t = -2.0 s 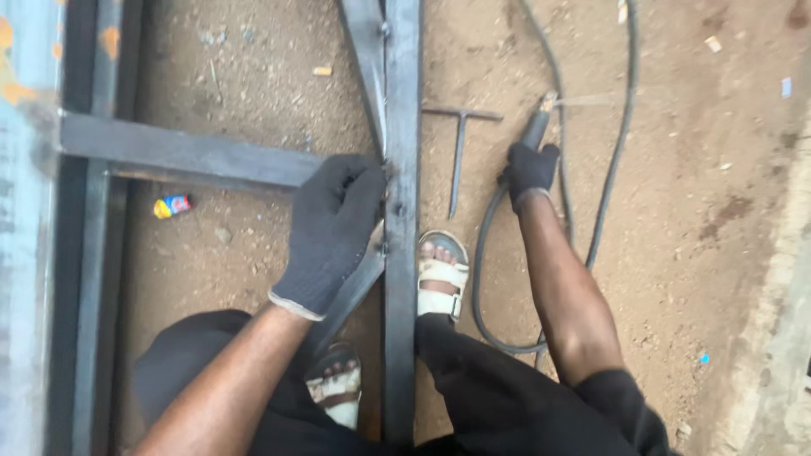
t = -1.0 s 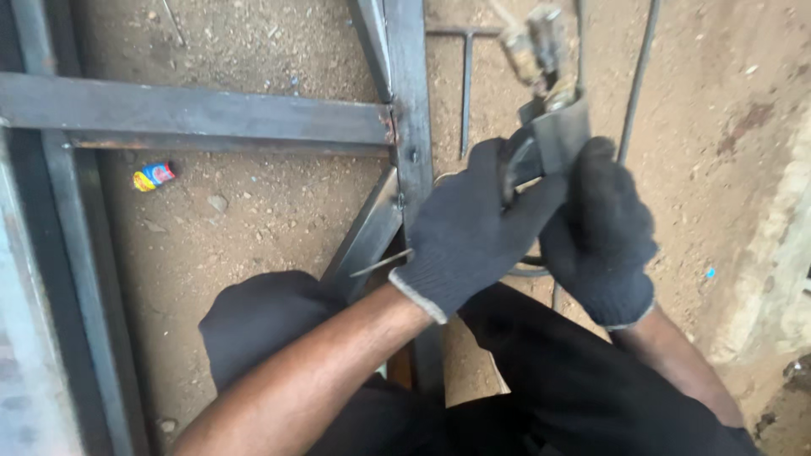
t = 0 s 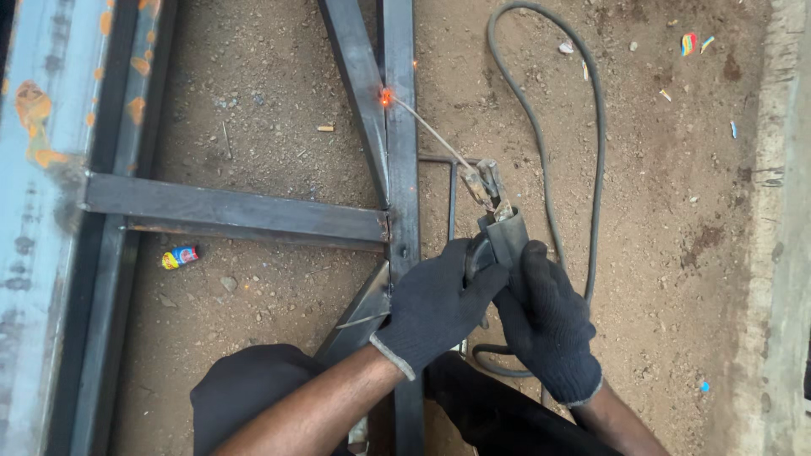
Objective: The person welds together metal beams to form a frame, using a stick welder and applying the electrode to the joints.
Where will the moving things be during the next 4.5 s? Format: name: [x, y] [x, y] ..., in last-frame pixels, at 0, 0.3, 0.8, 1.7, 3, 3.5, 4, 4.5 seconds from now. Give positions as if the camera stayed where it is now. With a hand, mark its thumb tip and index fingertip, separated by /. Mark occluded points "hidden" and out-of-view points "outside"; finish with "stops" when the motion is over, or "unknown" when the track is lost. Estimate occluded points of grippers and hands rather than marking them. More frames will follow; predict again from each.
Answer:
welding electrode holder with rod and cable: [504, 233] [503, 235] [507, 239] [510, 242] [505, 241] [511, 244] [505, 244] [509, 249]
left hand: [503, 277]/[475, 268] [503, 275]/[473, 268] [508, 279]/[477, 270] [504, 285]/[478, 276] [505, 284]/[480, 282] [507, 285]/[473, 277] [503, 284]/[476, 284] [509, 292]/[475, 282]
right hand: [498, 290]/[528, 246] [494, 292]/[526, 245] [502, 294]/[531, 250] [502, 293]/[535, 249] [497, 299]/[526, 248] [503, 293]/[538, 246] [505, 300]/[529, 253] [505, 306]/[536, 256]

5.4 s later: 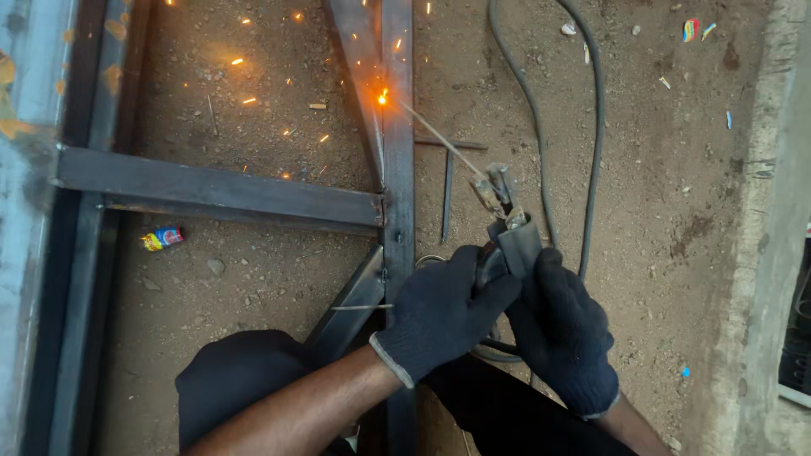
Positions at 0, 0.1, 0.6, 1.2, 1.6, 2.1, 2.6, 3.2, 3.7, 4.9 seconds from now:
welding electrode holder with rod and cable: [517, 241] [515, 242] [512, 242] [516, 245] [512, 245] [514, 247] [519, 247] [535, 182] [522, 204] [520, 199]
thin spare welding rod: [361, 307] [362, 309] [360, 309] [361, 309] [360, 313] [360, 312] [363, 309] [376, 271] [388, 270] [384, 273]
left hand: [516, 289]/[481, 279] [516, 288]/[482, 279] [507, 282]/[477, 278] [517, 294]/[480, 285] [511, 288]/[475, 282] [517, 296]/[479, 288] [517, 267]/[515, 270] [507, 223]/[496, 205] [530, 258]/[497, 227] [527, 260]/[490, 238]
right hand: [509, 298]/[546, 250] [509, 299]/[543, 251] [507, 299]/[532, 253] [511, 304]/[542, 251] [509, 307]/[536, 255] [512, 309]/[541, 257] [513, 301]/[547, 255] [483, 217]/[572, 161] [477, 243]/[540, 187] [484, 247]/[548, 175]

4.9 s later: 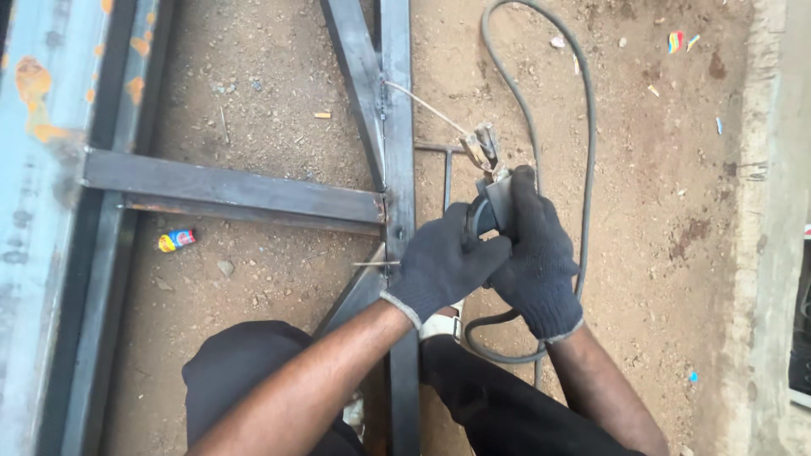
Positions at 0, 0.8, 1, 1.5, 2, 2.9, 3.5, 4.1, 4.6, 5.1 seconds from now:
left hand: [507, 247]/[474, 232] [504, 243]/[476, 225] [503, 244]/[476, 227] [503, 247]/[474, 226] [495, 231]/[482, 223] [498, 238]/[484, 238] [504, 246]/[477, 231] [504, 252]/[475, 235] [503, 246]/[475, 238] [507, 258]/[476, 239]
right hand: [468, 238]/[522, 169] [471, 235]/[524, 169] [469, 237]/[525, 168] [462, 231]/[518, 165] [469, 224]/[493, 187] [470, 229]/[490, 181] [468, 241]/[524, 171] [458, 240]/[519, 171] [466, 239]/[524, 170] [461, 238]/[527, 163]

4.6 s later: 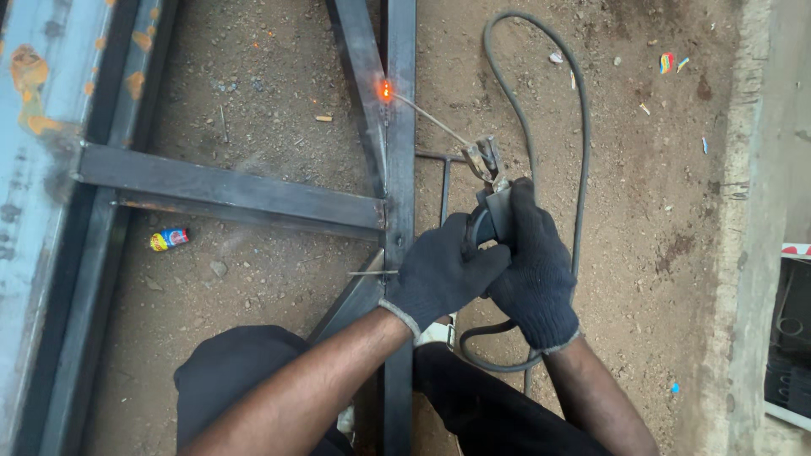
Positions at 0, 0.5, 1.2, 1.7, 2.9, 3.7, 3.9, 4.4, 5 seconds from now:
welding electrode holder with rod and cable: [499, 204] [505, 210] [497, 212] [503, 212] [498, 213] [499, 218] [503, 223] stops
left hand: [505, 255]/[476, 245] [509, 266]/[477, 246] [501, 252]/[480, 246] [509, 265]/[476, 250] [508, 267]/[475, 257] [509, 271]/[476, 261] [501, 269]/[473, 259] [511, 280]/[478, 271] [502, 270]/[482, 255]
right hand: [467, 246]/[526, 180] [464, 246]/[532, 173] [468, 245]/[483, 211] [472, 256]/[530, 186] [469, 265]/[524, 189] [467, 267]/[522, 191] [467, 265]/[508, 201] [469, 278]/[525, 201] [474, 265]/[493, 218]

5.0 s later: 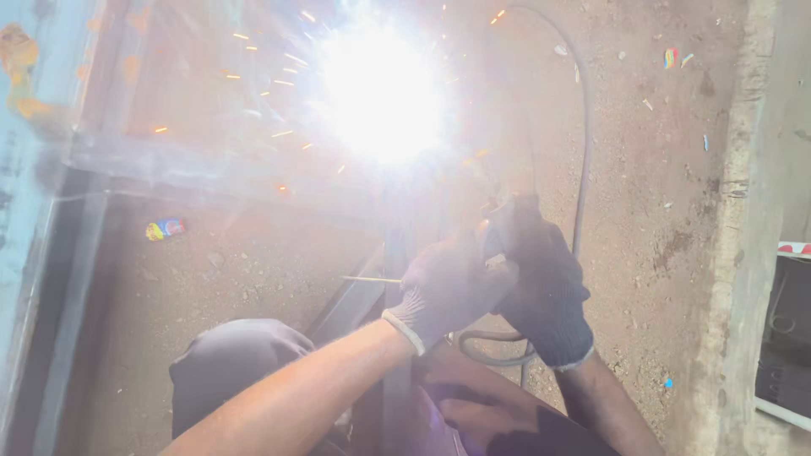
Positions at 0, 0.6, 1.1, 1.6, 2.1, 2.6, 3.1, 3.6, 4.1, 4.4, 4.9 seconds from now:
welding electrode holder with rod and cable: [504, 222] [506, 223] [510, 228] [508, 226] [509, 228] [507, 228] [511, 229] [507, 232] [507, 235] [502, 238] [514, 238]
left hand: [508, 267]/[486, 251] [516, 280]/[478, 269] [516, 283]/[477, 271] [519, 284]/[478, 270] [517, 284]/[480, 267] [518, 282]/[479, 274] [519, 290]/[481, 270] [520, 291]/[478, 278] [518, 288]/[476, 281] [503, 290]/[497, 265] [524, 298]/[481, 276]
right hand: [478, 261]/[499, 214] [476, 273]/[528, 199] [473, 268]/[536, 193] [476, 275]/[529, 199] [475, 269]/[531, 197] [483, 269]/[528, 200] [477, 273]/[536, 200] [481, 283]/[533, 207] [477, 279]/[524, 205] [477, 274]/[523, 208] [472, 270]/[526, 213]

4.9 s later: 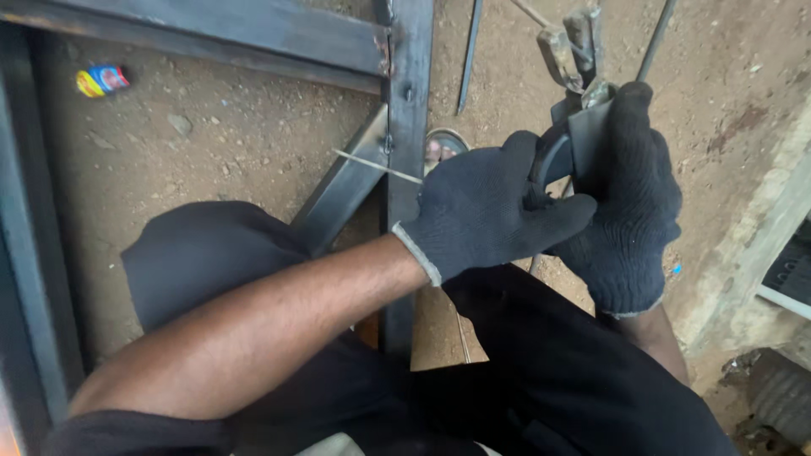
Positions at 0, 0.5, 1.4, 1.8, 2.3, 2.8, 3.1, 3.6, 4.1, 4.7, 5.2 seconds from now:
thin spare welding rod: [378, 166] [376, 172] [381, 172] [383, 173] [383, 184] stops
left hand: [586, 219]/[524, 180] [583, 225]/[518, 193] [591, 219]/[524, 186] [596, 209]/[528, 178] [593, 209]/[526, 183] [597, 217]/[529, 184] [593, 214]/[528, 188] [589, 217]/[526, 183] [580, 201]/[546, 160] [591, 220]/[527, 192] [580, 197]/[527, 171]
right hand: [518, 174]/[627, 95] [527, 172]/[623, 97] [538, 165]/[631, 97] [536, 181]/[646, 80] [527, 185]/[632, 84] [537, 178]/[644, 82] [526, 183]/[628, 83] [552, 165]/[637, 84] [534, 184]/[581, 114] [533, 189]/[627, 95] [550, 168]/[592, 96]

